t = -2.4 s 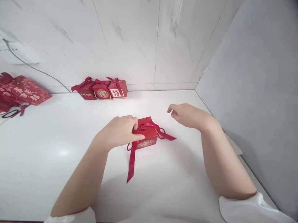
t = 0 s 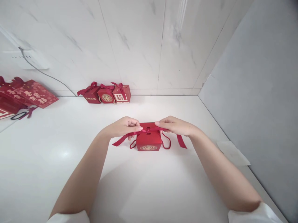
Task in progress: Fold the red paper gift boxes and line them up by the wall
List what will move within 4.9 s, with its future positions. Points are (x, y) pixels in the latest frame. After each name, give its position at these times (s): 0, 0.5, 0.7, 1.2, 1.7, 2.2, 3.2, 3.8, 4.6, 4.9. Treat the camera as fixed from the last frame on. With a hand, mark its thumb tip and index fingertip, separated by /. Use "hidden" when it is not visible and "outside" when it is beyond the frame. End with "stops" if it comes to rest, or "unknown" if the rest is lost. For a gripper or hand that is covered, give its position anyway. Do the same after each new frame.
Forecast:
red paper gift box with gold emblem: (149, 138) (149, 138) (149, 139) (147, 137) (147, 141) (145, 145) (150, 138) (148, 138) (152, 139) (149, 135)
left hand: (145, 129)/(139, 134) (144, 132)/(137, 136) (144, 130)/(137, 135) (142, 129)/(133, 134) (139, 131)/(131, 136) (136, 135)/(135, 138) (136, 134)/(129, 141) (144, 129)/(143, 136) (146, 127)/(148, 134) (145, 121)/(144, 130)
right hand: (156, 124)/(169, 131) (156, 128)/(162, 136) (156, 126)/(162, 137) (157, 127)/(168, 134) (159, 129)/(173, 132) (157, 134)/(164, 140) (161, 125)/(168, 134) (165, 130)/(169, 138) (159, 118)/(158, 128) (159, 120)/(156, 130)

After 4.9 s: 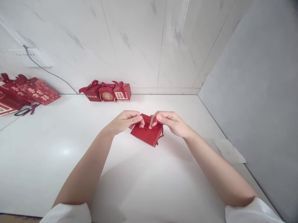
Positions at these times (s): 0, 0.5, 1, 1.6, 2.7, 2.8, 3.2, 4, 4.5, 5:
red paper gift box with gold emblem: (147, 131) (148, 137) (147, 139) (146, 140) (147, 135) (148, 134) (147, 132) (147, 131) (148, 130) (149, 134)
red satin ribbon: (150, 125) (149, 124) (155, 134) (152, 130) (147, 124) (147, 122) (147, 119) (147, 124) (148, 124) (151, 126)
left hand: (143, 118)/(143, 126) (148, 123)/(150, 130) (147, 132)/(148, 137) (143, 131)/(146, 135) (145, 125)/(145, 129) (145, 124)/(146, 128) (146, 122)/(148, 123) (140, 123)/(135, 129) (136, 123)/(136, 129) (140, 125)/(142, 129)
right hand: (156, 116)/(153, 126) (153, 120)/(152, 129) (164, 137)/(163, 139) (154, 127)/(154, 130) (151, 121)/(150, 125) (152, 120)/(150, 123) (153, 120)/(149, 120) (156, 123)/(161, 126) (161, 123)/(164, 127) (161, 122)/(156, 126)

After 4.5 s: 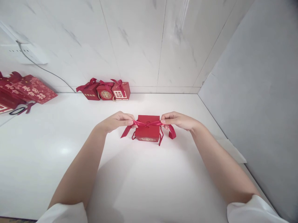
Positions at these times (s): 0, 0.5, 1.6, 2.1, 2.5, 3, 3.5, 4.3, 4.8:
red paper gift box with gold emblem: (148, 129) (149, 134) (146, 130) (146, 128) (147, 136) stops
left hand: (135, 123)/(135, 129) (140, 125)/(141, 129) (143, 121)/(146, 119) (139, 124)/(136, 127) (142, 121)/(145, 122) (145, 120)/(150, 120) (146, 123)/(147, 127) (142, 123)/(147, 126) (145, 124)/(146, 125)
right hand: (161, 122)/(165, 127) (161, 122)/(156, 125) (155, 120)/(153, 120) (157, 124)/(159, 128) (161, 115)/(161, 121) (159, 115)/(159, 124) (162, 119)/(164, 129) (155, 119)/(151, 123) (153, 122)/(152, 127)

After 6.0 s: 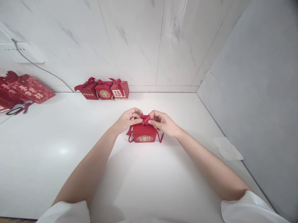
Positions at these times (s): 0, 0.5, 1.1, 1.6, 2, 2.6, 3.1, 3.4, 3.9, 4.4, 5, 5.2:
red satin ribbon: (145, 120) (144, 121) (144, 122) (142, 121) (142, 121) (144, 124) (145, 125) (145, 123) (148, 123) (147, 123) (144, 128) (145, 128)
left hand: (143, 120)/(141, 116) (147, 122)/(145, 123) (145, 117)/(145, 123) (143, 115)/(144, 121) (145, 125)/(144, 121) (138, 120)/(137, 117) unknown
right hand: (148, 122)/(149, 121) (147, 123)/(147, 118) (147, 124)/(148, 118) (146, 123)/(149, 119) (145, 124)/(147, 124) (155, 120)/(154, 119) (152, 123)/(159, 130) (155, 115)/(155, 121) (156, 110)/(158, 117) (152, 116)/(152, 121) (154, 131)/(161, 138) (155, 129)/(155, 134)

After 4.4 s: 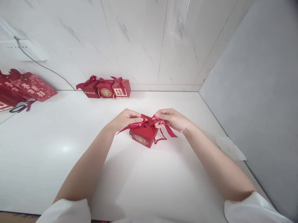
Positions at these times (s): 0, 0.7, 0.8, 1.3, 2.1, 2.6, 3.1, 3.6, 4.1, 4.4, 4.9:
red paper gift box with gold emblem: (144, 133) (145, 132) (143, 132) (147, 127) (146, 130) (149, 131) stops
left hand: (145, 121)/(145, 123) (138, 124)/(134, 131) (137, 123)/(138, 127) (145, 120)/(147, 121) (147, 116)/(148, 117) (148, 118)/(150, 117) (148, 119)/(145, 115) (150, 122)/(155, 115) (150, 119)/(151, 119) (150, 120)/(152, 113) (149, 118)/(154, 107)
right hand: (154, 115)/(154, 120) (156, 130)/(163, 137) (158, 128)/(158, 133) (159, 110)/(156, 112) (154, 113)/(152, 115) (154, 119)/(153, 120) (153, 120)/(153, 120) (152, 122)/(153, 115) (152, 123)/(152, 116) (152, 121)/(152, 116) (152, 119)/(150, 112)

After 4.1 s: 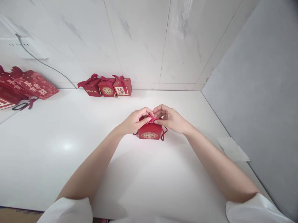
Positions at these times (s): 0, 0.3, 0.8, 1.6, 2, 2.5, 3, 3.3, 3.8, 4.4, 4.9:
left hand: (151, 118)/(153, 118) (151, 119)/(153, 111) (150, 117)/(155, 106) (151, 119)/(149, 117) (150, 117)/(149, 117) (148, 115)/(147, 117) (151, 121)/(150, 120) (149, 122)/(149, 122) (150, 123)/(150, 122) (148, 122)/(149, 123) (147, 119)/(150, 118)
right hand: (154, 122)/(153, 115) (153, 120)/(154, 115) (154, 118)/(152, 111) (151, 118)/(154, 118) (151, 119)/(152, 118) (153, 120)/(152, 121) (155, 120)/(152, 124) (156, 119)/(152, 120) (154, 122)/(151, 121) (153, 122)/(152, 121) (154, 117)/(154, 119)

